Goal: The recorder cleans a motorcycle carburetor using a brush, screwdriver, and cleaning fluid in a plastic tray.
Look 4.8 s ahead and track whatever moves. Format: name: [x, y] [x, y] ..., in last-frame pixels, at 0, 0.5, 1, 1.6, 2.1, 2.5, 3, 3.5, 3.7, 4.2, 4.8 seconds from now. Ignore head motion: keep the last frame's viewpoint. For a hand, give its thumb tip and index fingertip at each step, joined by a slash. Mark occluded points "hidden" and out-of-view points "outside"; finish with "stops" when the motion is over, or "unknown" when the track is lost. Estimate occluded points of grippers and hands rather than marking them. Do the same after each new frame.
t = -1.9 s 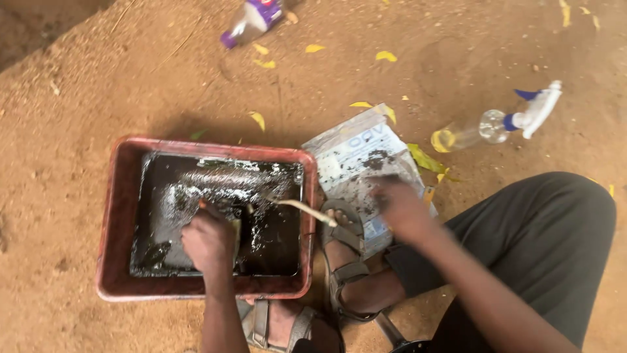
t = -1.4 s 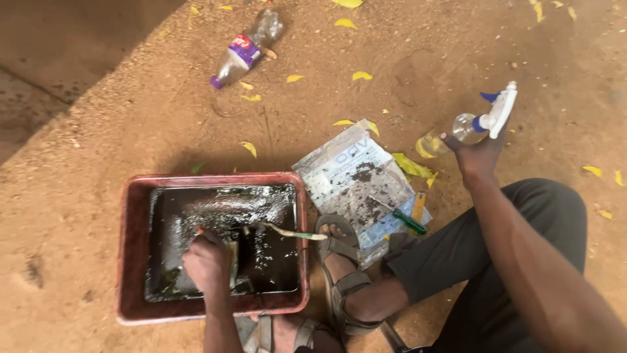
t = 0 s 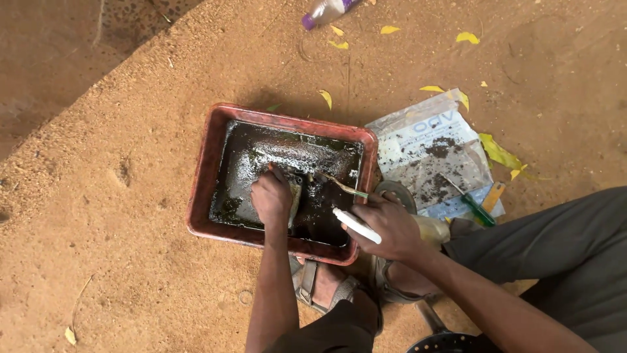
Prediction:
greasy metal engine part: [292, 197] [293, 187] [305, 199] [307, 211] [315, 199] [290, 193] [310, 198] [300, 189] [301, 192] [310, 193] [316, 180]
left hand: [273, 161]/[279, 185] [308, 186]/[276, 186] [314, 208]/[305, 204] [310, 216]/[282, 211] [303, 197]/[302, 193] [301, 214]/[306, 208] [275, 216]/[308, 206] [271, 203]/[276, 189] [284, 192]/[269, 184] [291, 185]/[288, 175] [286, 182]/[286, 165]
right hand: [348, 230]/[354, 213] [341, 232]/[346, 214] [341, 235]/[345, 215] [349, 248]/[354, 230] [353, 257]/[353, 231] [344, 250]/[347, 226] [339, 236]/[344, 212] [339, 223]/[346, 212] [334, 222]/[346, 213] [332, 225]/[341, 209] [333, 224]/[347, 207]

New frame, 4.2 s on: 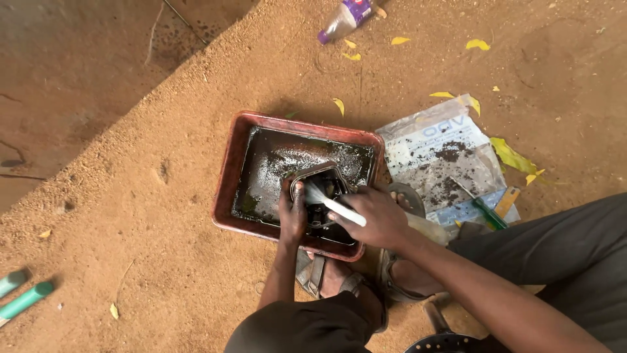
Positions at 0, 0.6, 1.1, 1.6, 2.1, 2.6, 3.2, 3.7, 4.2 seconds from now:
greasy metal engine part: [317, 192] [317, 178] [313, 169] [304, 168] [283, 170] [278, 174] [279, 179] [286, 176] [290, 171]
clear spray bottle with white trigger: [400, 223] [396, 223] [395, 237] [391, 234] [391, 225] [382, 218] [377, 220] [378, 218] [383, 202]
left hand: [298, 185]/[298, 176] [288, 179]/[291, 165] [278, 185]/[275, 154] [279, 200]/[261, 163] [252, 193]/[250, 179] [252, 194]/[247, 186] [250, 195]/[234, 181] [259, 182]/[251, 170] [266, 163]/[261, 157]
right hand: [332, 219]/[341, 206] [331, 217]/[346, 203] [325, 229]/[333, 207] [321, 232]/[331, 214] [324, 212]/[333, 203] [328, 198]/[334, 199] [324, 202]/[328, 197] [318, 205]/[331, 185] [315, 196]/[322, 169]

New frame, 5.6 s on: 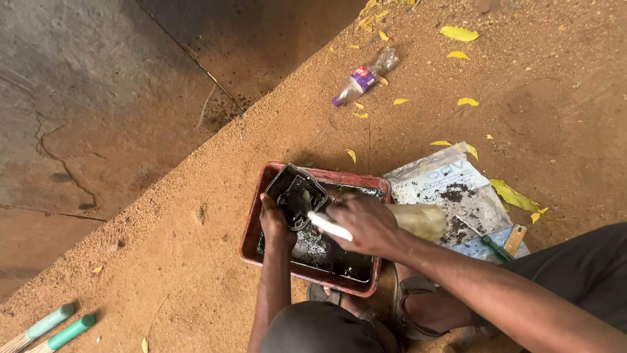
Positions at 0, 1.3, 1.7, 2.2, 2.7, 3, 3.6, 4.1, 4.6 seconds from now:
greasy metal engine part: [296, 196] [308, 193] [304, 162] [302, 183] [306, 195] [307, 197] [328, 185] [338, 198] [307, 192]
clear spray bottle with white trigger: [392, 223] [394, 196] [382, 188] [395, 192] [412, 192] [396, 211] [384, 208] [390, 184] [376, 241]
left hand: [260, 196]/[278, 183] [303, 166]/[305, 155] [296, 145]/[303, 130] [306, 195]/[320, 170] [298, 200]/[326, 190] [280, 189]/[278, 166] [324, 181]/[305, 145] [335, 203]/[338, 200] [280, 178]/[286, 189]
right hand: [330, 234]/[336, 220] [345, 208]/[351, 189] [341, 199]/[348, 176] [351, 203]/[343, 184] [361, 208]/[359, 199] [345, 198]/[351, 189] [358, 170]/[368, 148] [356, 149]/[360, 136] [333, 229]/[334, 213]

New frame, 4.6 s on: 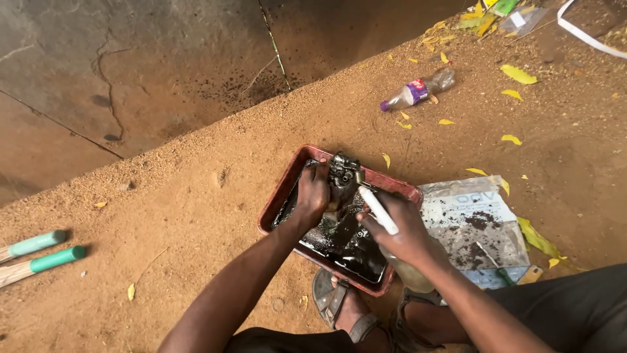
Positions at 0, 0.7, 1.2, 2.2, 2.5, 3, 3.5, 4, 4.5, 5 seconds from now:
greasy metal engine part: [341, 180] [327, 186] [330, 192] [344, 190] [334, 203] [335, 226] [334, 229] [350, 243] [343, 241] [343, 241]
clear spray bottle with white trigger: [397, 245] [445, 209] [560, 192] [558, 207] [548, 200] stops
green-handled screwdriver: [498, 269] [498, 269] [498, 269] [498, 269] [498, 269] [492, 275] [461, 253] [386, 264] [393, 256] [434, 216]
left hand: [322, 159]/[322, 172] [320, 158]/[316, 185] [320, 162]/[325, 181] [340, 159]/[331, 186] [327, 170]/[319, 192] [352, 231]/[336, 229] [340, 236]/[320, 220] [352, 252]/[343, 225] [347, 249]/[329, 235] [347, 250]/[327, 226]
right hand: [360, 219]/[365, 205] [413, 194]/[419, 178] [547, 178]/[606, 160] [542, 209]/[600, 193] [513, 278]/[531, 271] [506, 294]/[511, 286] [482, 269]/[483, 251] [390, 300]/[390, 300] [406, 298]/[395, 281] [453, 253]/[447, 237]

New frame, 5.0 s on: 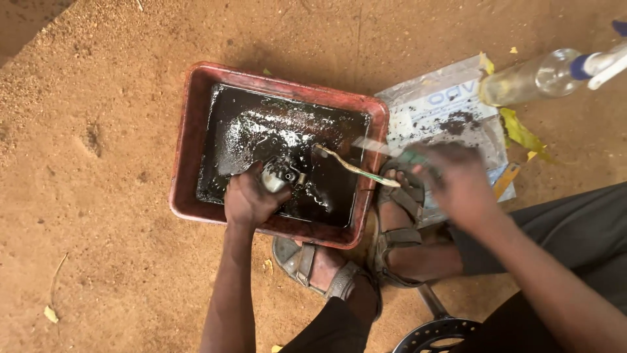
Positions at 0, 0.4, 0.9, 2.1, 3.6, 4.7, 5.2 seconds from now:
greasy metal engine part: [279, 176] [276, 180] [286, 180] [300, 172] [302, 176] [296, 178] [285, 171]
worn toothbrush: [357, 170] [357, 170] [359, 169] [297, 190] [365, 166] [376, 158] [376, 158]
green-handled screwdriver: [402, 154] [444, 150] [468, 124] [468, 124] [468, 124] [364, 199] [279, 211]
left hand: [287, 185]/[254, 162] [287, 188]/[257, 160] [294, 191]/[269, 175] [308, 178]/[282, 181] [316, 189]/[294, 179] [308, 189]/[288, 183] [303, 174]/[283, 180]
right hand: [416, 169]/[407, 150] [430, 148]/[439, 132] [376, 180]/[381, 170] [321, 237]/[308, 185] [393, 177]/[383, 151] [371, 214]/[363, 205] [300, 229]/[287, 195]

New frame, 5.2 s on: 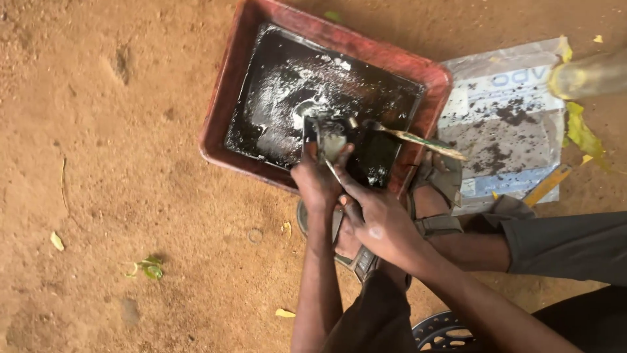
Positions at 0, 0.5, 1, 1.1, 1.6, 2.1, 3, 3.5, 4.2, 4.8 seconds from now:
greasy metal engine part: [328, 139] [320, 139] [320, 143] [320, 143] [319, 139] [321, 137] [319, 141] [320, 138] [345, 166] [347, 162]
green-handled screwdriver: [340, 180] [320, 158] [318, 148] [318, 144] [317, 140] [321, 138] [319, 142] [319, 136] [380, 134] [380, 132]
left hand: [348, 145]/[324, 149] [322, 148]/[325, 153] [320, 157]/[320, 155] [320, 158]/[323, 158] [321, 155]/[316, 151] [331, 149]/[324, 153] [325, 152]/[316, 152] [330, 165]/[318, 168] [314, 171]/[323, 183] [362, 171]/[336, 170]
right hand: [344, 204]/[335, 165] [336, 202]/[331, 166] [343, 202]/[334, 169] [342, 202]/[332, 166] [338, 197]/[332, 163] [337, 197]/[334, 163] [337, 193]/[332, 161] [335, 197]/[329, 162] [376, 158]/[377, 127] [382, 149]/[380, 132]

